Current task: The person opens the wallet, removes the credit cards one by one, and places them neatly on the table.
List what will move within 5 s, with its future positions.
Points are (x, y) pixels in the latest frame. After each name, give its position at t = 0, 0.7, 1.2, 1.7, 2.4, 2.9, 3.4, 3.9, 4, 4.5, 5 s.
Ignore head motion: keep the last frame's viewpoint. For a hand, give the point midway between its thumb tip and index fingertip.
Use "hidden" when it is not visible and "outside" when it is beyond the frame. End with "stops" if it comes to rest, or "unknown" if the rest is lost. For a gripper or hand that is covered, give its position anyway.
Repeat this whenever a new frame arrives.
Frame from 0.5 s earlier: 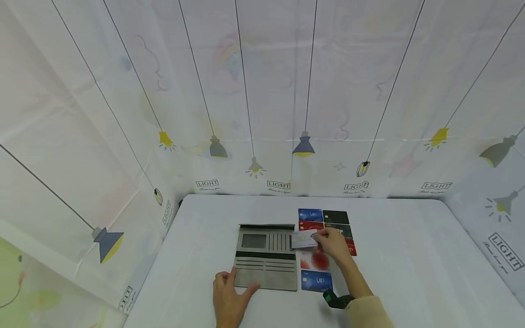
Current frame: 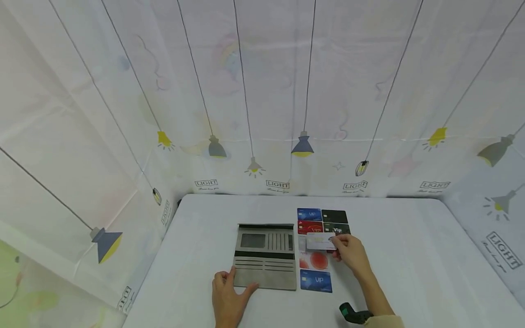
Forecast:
white card: (321, 241) (341, 256) (347, 262) stops
right hand: (338, 237) (361, 253) (365, 260) (363, 262) (363, 260) (362, 259) (334, 242) (315, 234) (312, 233) (299, 231) (293, 236)

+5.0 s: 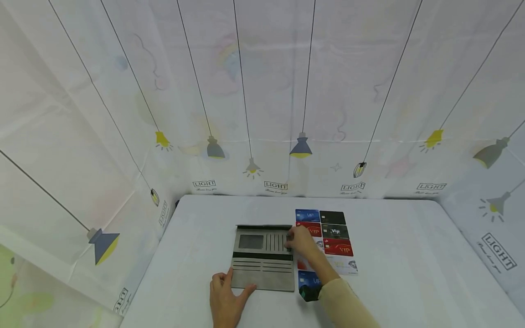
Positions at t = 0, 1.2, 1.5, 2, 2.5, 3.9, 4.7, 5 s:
dark green VIP card: hidden (290, 243) (290, 243) (293, 243) (296, 242) (321, 246) (343, 271) (349, 284)
right hand: (292, 237) (294, 236) (295, 235) (303, 234) (304, 234) (338, 244) (361, 268) (368, 279)

